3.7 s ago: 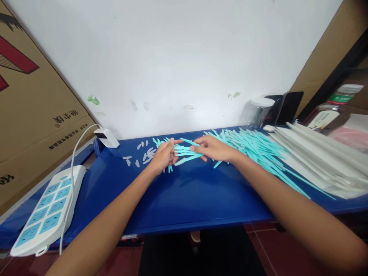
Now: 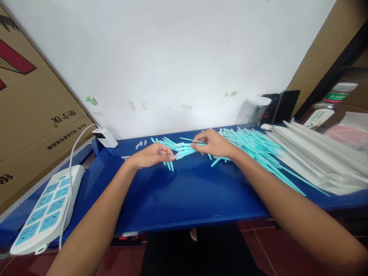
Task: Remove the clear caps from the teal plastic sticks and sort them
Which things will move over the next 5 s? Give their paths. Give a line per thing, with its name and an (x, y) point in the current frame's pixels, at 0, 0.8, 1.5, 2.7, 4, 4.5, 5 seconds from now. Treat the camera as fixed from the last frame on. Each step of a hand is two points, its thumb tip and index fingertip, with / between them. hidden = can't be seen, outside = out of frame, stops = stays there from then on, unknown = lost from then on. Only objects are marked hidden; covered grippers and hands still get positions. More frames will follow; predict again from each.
bunch of teal plastic sticks: (189, 149) (193, 139) (190, 141) (190, 142) (187, 148) (191, 142) (190, 145)
left hand: (177, 159)/(173, 162) (168, 136)/(171, 145) (168, 136)/(165, 142) (173, 138)/(171, 142) (183, 145)/(177, 151) (165, 140)/(171, 139) (172, 136)/(173, 141)
right hand: (192, 148)/(197, 152) (193, 136)/(202, 144) (192, 139)/(201, 146) (192, 140)/(199, 146) (187, 146)/(200, 150) (191, 140)/(203, 146) (191, 143)/(206, 145)

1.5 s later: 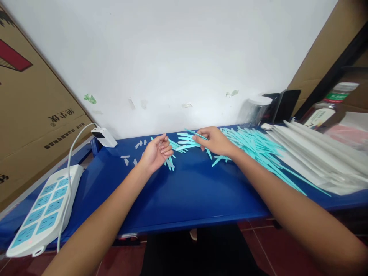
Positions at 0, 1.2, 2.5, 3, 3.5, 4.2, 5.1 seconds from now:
bunch of teal plastic sticks: (191, 140) (191, 141) (188, 147) (192, 142) (191, 144) (190, 146) (191, 151)
small clear plastic cap: hidden hidden hidden hidden (169, 137) (174, 138) (181, 140)
left hand: (168, 135)/(165, 141) (173, 137)/(172, 142) (184, 144)/(178, 150) (165, 139)/(172, 138) (173, 135)/(173, 141) (176, 141)/(174, 139) (180, 144)/(179, 139)
right hand: (193, 138)/(201, 145) (193, 139)/(200, 145) (188, 145)/(201, 149) (192, 139)/(204, 145) (192, 143)/(207, 145) (192, 146)/(204, 149) (193, 152)/(204, 156)

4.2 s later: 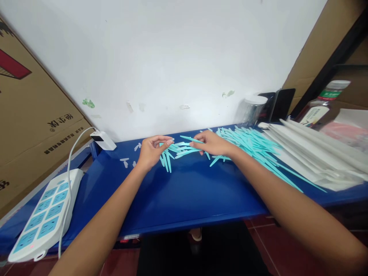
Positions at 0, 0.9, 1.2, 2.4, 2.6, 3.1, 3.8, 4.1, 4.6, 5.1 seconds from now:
bunch of teal plastic sticks: (188, 147) (189, 152) (189, 154) (186, 162) (185, 161) (188, 138) (213, 145) (211, 145) hidden hidden
small clear plastic cap: (172, 140) (178, 141) (179, 144) (185, 151) (185, 151) hidden hidden hidden hidden hidden
left hand: (174, 142)/(172, 140) (178, 145)/(177, 141) (177, 146)/(178, 143) (184, 153)/(185, 151) (184, 153)/(186, 151) (153, 129)/(158, 130) (165, 143)/(170, 143) (162, 146)/(167, 141) (154, 131)/(155, 132) (144, 137)/(146, 136)
right hand: (190, 147)/(202, 149) (190, 152)/(202, 156) (190, 155)/(200, 159) (184, 161)/(190, 167) (184, 161)/(196, 168) (188, 135)/(198, 146) (216, 141)/(223, 140) (214, 144)/(224, 143) (181, 151)/(185, 149) (170, 151)/(174, 145)

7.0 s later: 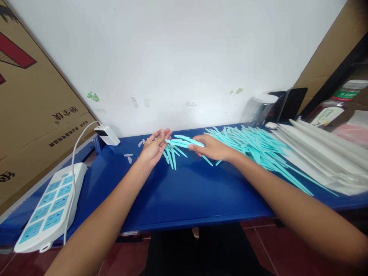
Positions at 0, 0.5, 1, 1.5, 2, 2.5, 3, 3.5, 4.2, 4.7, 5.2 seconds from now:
bunch of teal plastic sticks: (188, 143) (188, 142) (188, 139) (191, 134) (193, 134) (192, 136) (192, 136) (190, 139) (190, 138) stops
small clear plastic cap: hidden hidden hidden hidden hidden (159, 138) (167, 132) (170, 133) stops
left hand: (164, 132)/(163, 131) (164, 131)/(162, 130) (167, 130)/(167, 131) (173, 131)/(175, 129) (153, 159)/(151, 153) (163, 139)/(162, 137) (167, 131)/(167, 132) (169, 131)/(168, 136) (169, 130)/(168, 134) (168, 132)/(167, 131) (169, 134)/(166, 132)
right hand: (189, 148)/(197, 154) (189, 147)/(198, 153) (188, 143)/(196, 151) (189, 137)/(198, 146) (193, 135)/(199, 142) (191, 138)/(200, 146) (191, 138)/(200, 148) (189, 141)/(200, 151) (190, 140)/(201, 150) (192, 138)/(201, 148) (192, 139)/(201, 149)

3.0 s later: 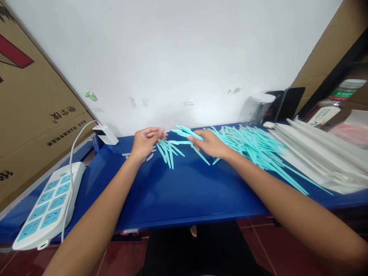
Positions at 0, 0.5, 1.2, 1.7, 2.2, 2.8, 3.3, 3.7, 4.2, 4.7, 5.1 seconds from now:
bunch of teal plastic sticks: (189, 136) (186, 139) (187, 138) (189, 136) (189, 137) (186, 142) (187, 139) (189, 139) (188, 142) (187, 144) (186, 145)
small clear plastic cap: (164, 132) (167, 132) (168, 133) (167, 132) (168, 133) (172, 140) (173, 139) hidden hidden hidden hidden
left hand: (164, 130)/(164, 131) (166, 131)/(166, 135) (166, 130)/(166, 134) (166, 131)/(164, 131) (167, 133)/(164, 132) (174, 140)/(170, 134) (174, 140)/(170, 136) (174, 144)/(172, 140) (152, 162)/(146, 159) (170, 144)/(169, 144) (174, 146)/(173, 145)
right hand: (189, 137)/(198, 148) (186, 141)/(197, 151) (187, 140)/(198, 150) (189, 138)/(198, 148) (189, 138)/(198, 148) (186, 144)/(196, 154) (187, 141)/(194, 147) (188, 138)/(196, 148) (187, 141)/(196, 145) (187, 143)/(195, 147) (186, 146)/(194, 149)

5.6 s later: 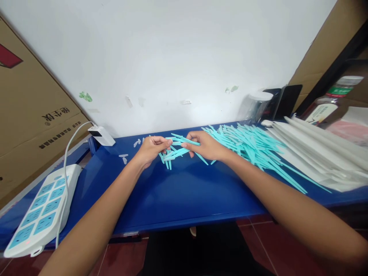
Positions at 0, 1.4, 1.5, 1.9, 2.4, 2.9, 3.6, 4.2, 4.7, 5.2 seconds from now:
small clear plastic cap: (172, 142) (168, 137) (167, 136) (166, 135) (169, 140) hidden hidden hidden hidden hidden
small clear plastic cap: hidden hidden hidden hidden hidden hidden (154, 137) (173, 136) (175, 140) hidden
left hand: (174, 141)/(170, 147) (167, 140)/(165, 137) (167, 140)/(165, 137) (165, 139)/(164, 136) (168, 141)/(166, 139) (167, 143)/(168, 133) (156, 140)/(154, 140) (171, 136)/(170, 135) (176, 142)/(176, 139) (168, 130)/(175, 131)

